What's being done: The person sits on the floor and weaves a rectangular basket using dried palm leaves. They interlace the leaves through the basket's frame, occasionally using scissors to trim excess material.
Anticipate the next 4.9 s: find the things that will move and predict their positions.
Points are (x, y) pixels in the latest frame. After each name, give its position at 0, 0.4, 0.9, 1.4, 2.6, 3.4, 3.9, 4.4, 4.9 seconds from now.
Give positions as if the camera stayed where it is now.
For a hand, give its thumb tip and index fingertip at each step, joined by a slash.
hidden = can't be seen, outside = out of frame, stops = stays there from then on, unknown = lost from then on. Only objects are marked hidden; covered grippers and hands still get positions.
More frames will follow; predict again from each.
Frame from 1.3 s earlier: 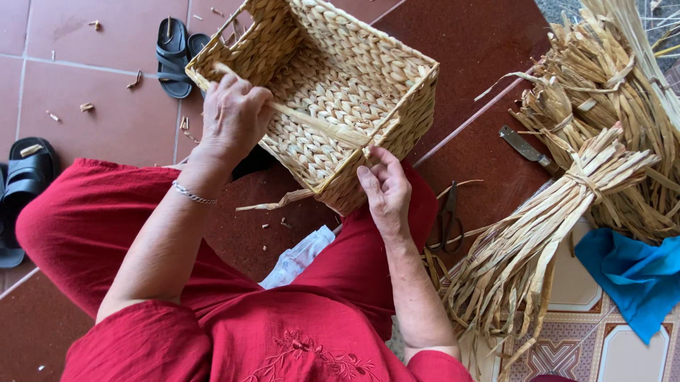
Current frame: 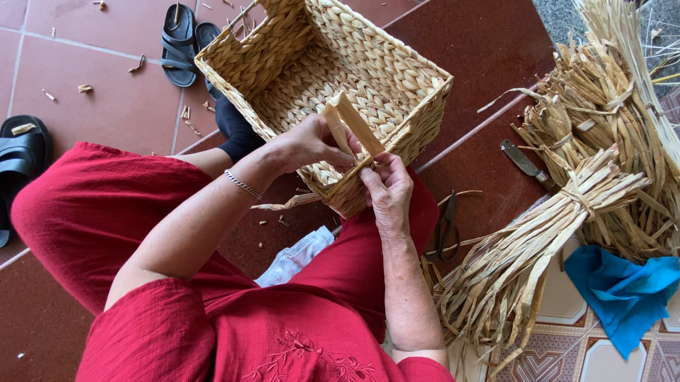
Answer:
dried palm leaf strip: (342, 103) (337, 102) (339, 103) (335, 117) (376, 208) (383, 206) (381, 207) (412, 160) (391, 158)
left hand: (351, 160)/(353, 150) (350, 163)/(349, 154) (353, 161)/(355, 154) (354, 155)/(358, 155) (356, 179)/(361, 156) (357, 182)/(358, 166) (357, 185)/(350, 177) stops
right hand: (363, 169)/(372, 157) (363, 170)/(371, 158) (364, 170)/(376, 156) (365, 181)/(369, 183) (369, 204)/(371, 201) (381, 208)/(382, 226) (381, 191)/(376, 209) (412, 154)/(413, 159) (372, 158)/(379, 152)

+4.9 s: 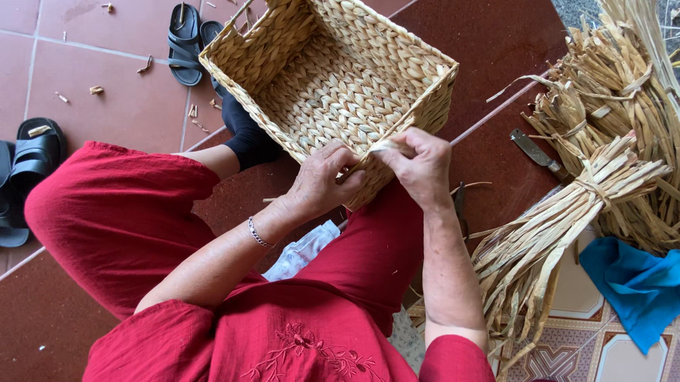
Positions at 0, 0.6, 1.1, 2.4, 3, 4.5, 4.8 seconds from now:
dried palm leaf strip: (395, 147) (393, 147) (395, 162) (378, 164) (388, 226) (332, 117) (343, 127)
left hand: (360, 174)/(351, 165) (365, 161)/(353, 162) (362, 169)/(354, 167) (353, 162)/(360, 154) (362, 168)/(357, 162) (323, 114)/(324, 121) (349, 149)/(353, 146)
right hand: (376, 149)/(383, 142) (383, 147)/(386, 141) (378, 171)/(383, 154) (366, 169)/(373, 155) (377, 196)/(380, 203) (363, 169)/(379, 159) (364, 170)/(379, 162)

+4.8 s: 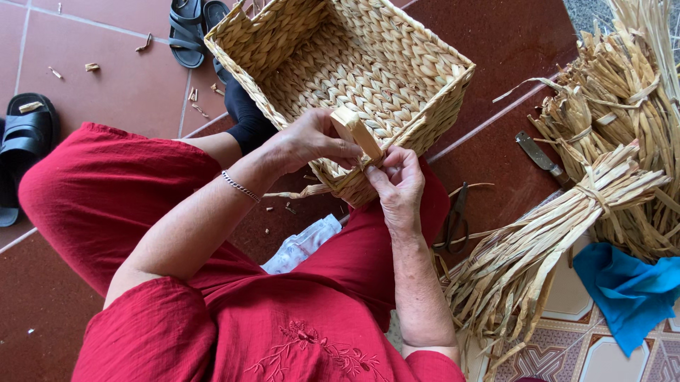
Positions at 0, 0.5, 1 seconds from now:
left hand: (357, 145)/(360, 142) (363, 158)/(365, 148) (357, 159)/(361, 148)

